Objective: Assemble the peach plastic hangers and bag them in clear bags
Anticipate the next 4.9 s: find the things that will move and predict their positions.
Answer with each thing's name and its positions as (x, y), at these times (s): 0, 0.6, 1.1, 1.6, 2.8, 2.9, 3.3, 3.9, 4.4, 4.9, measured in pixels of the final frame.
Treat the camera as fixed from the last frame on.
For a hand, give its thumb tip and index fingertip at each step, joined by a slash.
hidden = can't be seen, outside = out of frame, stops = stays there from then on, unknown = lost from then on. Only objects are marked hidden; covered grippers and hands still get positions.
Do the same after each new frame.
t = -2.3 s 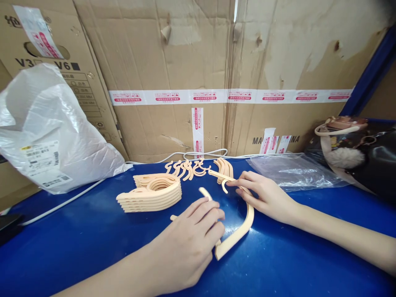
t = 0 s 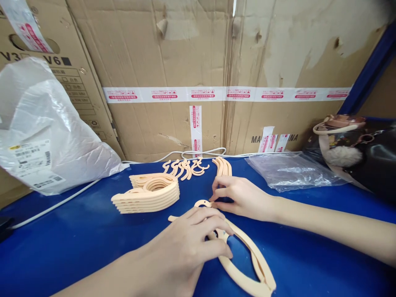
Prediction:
peach folding plastic hanger: (241, 252) (224, 252) (208, 223) (221, 223) (225, 213) (225, 214) (227, 216) (230, 222) (225, 225) (225, 230)
left hand: (206, 248)/(231, 259) (207, 234)/(204, 231) (203, 203)/(205, 203) (230, 233)/(223, 226) (225, 222)/(230, 221) (225, 223)/(230, 222) (226, 224)/(230, 224) (225, 220)/(224, 226) (211, 216)/(219, 201) (214, 208)/(220, 201)
right hand: (214, 204)/(212, 203) (231, 190)/(222, 190) (241, 215)/(230, 209) (240, 196)/(238, 207) (240, 217)/(239, 215) (240, 217)/(240, 215) (239, 219)/(243, 219) (245, 228)/(245, 227) (254, 225)/(242, 235) (259, 239)/(237, 239)

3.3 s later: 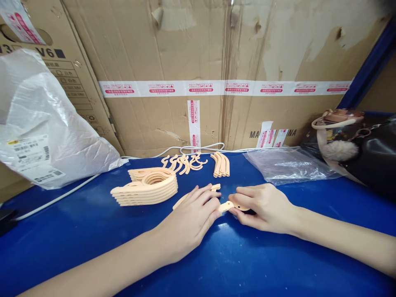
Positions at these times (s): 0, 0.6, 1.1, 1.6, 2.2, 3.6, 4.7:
peach folding plastic hanger: (222, 206) (224, 212) (220, 215) (220, 219) (216, 234) (214, 217) (147, 176)
left hand: (220, 213)/(224, 213) (219, 209)/(219, 215) (206, 206)/(214, 192) (208, 199)/(215, 192) (192, 230)/(222, 205) (205, 240)/(214, 193) (147, 178)/(149, 163)
right hand: (233, 208)/(237, 209) (238, 217)/(238, 216) (247, 214)/(234, 224) (251, 226)/(229, 226) (233, 232)/(213, 209) (230, 208)/(230, 217) (221, 226)/(206, 207)

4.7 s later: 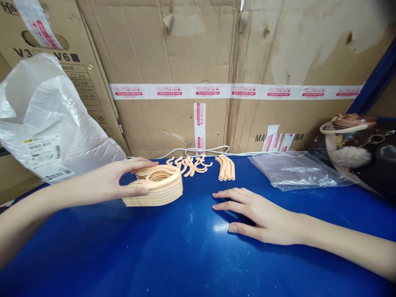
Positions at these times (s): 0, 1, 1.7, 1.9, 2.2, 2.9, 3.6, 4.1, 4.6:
left hand: (156, 179)/(157, 164) (137, 174)/(141, 164) (136, 171)/(140, 168) (136, 173)/(140, 167) (141, 171)/(143, 170) (128, 193)/(134, 193) (123, 207)/(135, 156) unknown

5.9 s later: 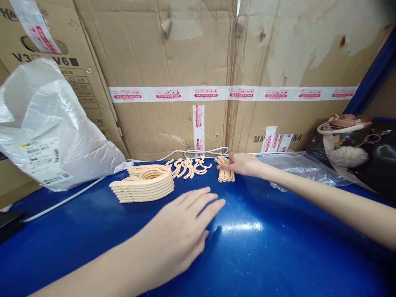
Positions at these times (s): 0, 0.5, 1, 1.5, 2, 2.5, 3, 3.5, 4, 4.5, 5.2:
curved peach hanger arm: (228, 167) (226, 160) (222, 222) (222, 221) (226, 224) (223, 227) (225, 236) (223, 233) stops
curved peach hanger arm: (231, 167) (228, 158) (221, 214) (221, 215) (223, 216) (220, 220) (221, 228) (219, 225) stops
peach plastic hanger hook: hidden hidden hidden hidden (202, 163) (203, 157) (229, 206) (230, 205) (234, 208) stops
notched peach hanger connector: hidden hidden hidden hidden hidden hidden hidden hidden (186, 166) (185, 167) (194, 162)
left hand: (204, 224)/(225, 204) (206, 218)/(220, 205) (209, 219)/(210, 218) (209, 220)/(209, 222) (206, 223)/(205, 221) (206, 227)/(203, 224) (206, 239)/(202, 230) (207, 239)/(202, 231) (205, 238)/(202, 231) (203, 239)/(200, 230) (210, 236)/(202, 225)
right hand: (218, 165)/(231, 165) (226, 167)/(230, 163) (237, 226)/(241, 227) (231, 224)/(241, 220) (202, 165)/(205, 163) (205, 164)/(207, 166) (235, 213)/(241, 217) (232, 209)/(240, 210) (189, 159)/(181, 158) (185, 166)/(182, 162) (203, 157)/(202, 156)

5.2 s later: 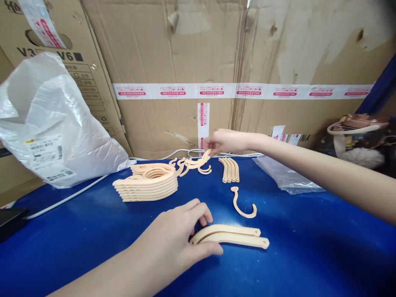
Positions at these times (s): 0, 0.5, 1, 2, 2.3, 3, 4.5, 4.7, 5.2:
curved peach hanger arm: (226, 229) (234, 231) stops
peach plastic hanger hook: (241, 210) (241, 210) (241, 210) (242, 210) (243, 211) (245, 211) (246, 211) (251, 199) (237, 192)
notched peach hanger connector: (199, 161) (211, 200) (208, 199) (209, 199) (211, 194) (215, 193) stops
left hand: (220, 242)/(210, 229) (198, 207)/(201, 211) (192, 206)/(195, 212) (193, 211)/(203, 205) (198, 208)/(206, 198) (204, 209)/(213, 200) (204, 209)/(213, 197) (214, 224)/(208, 227) (219, 245)/(209, 249)
right hand: (209, 156)/(208, 155) (214, 206)/(213, 198) (218, 201)/(213, 196) (228, 202)/(221, 198) (247, 194)/(235, 194) (247, 199)/(236, 195) (247, 194)/(242, 196) (242, 197)/(240, 200) (233, 202)/(233, 205)

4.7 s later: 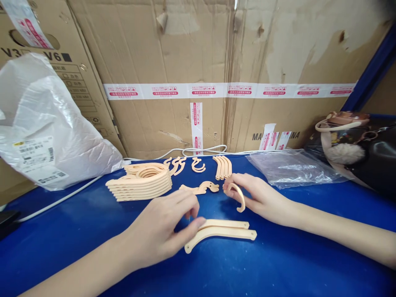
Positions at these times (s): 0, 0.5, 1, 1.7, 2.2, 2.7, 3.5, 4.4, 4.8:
curved peach hanger arm: (219, 233) (222, 233) (221, 233) (225, 238) (227, 240) (196, 205) stops
peach plastic hanger hook: (239, 195) (225, 188) (225, 186) (224, 187) (225, 188) (225, 187) (224, 181) stops
left hand: (201, 218)/(195, 221) (206, 237)/(196, 241) (211, 241)/(199, 241) (211, 242)/(201, 241) (211, 237)/(202, 241) (196, 187)/(192, 198) (204, 210)/(196, 222) (203, 214)/(209, 217) (204, 213)/(212, 211)
right hand: (229, 192)/(227, 195) (218, 197)/(220, 200) (219, 201)/(220, 205) (219, 202)/(221, 206) (219, 201)/(221, 206) (219, 201)/(221, 207) (217, 191)/(222, 189) (218, 195)/(216, 181) (219, 194)/(215, 180)

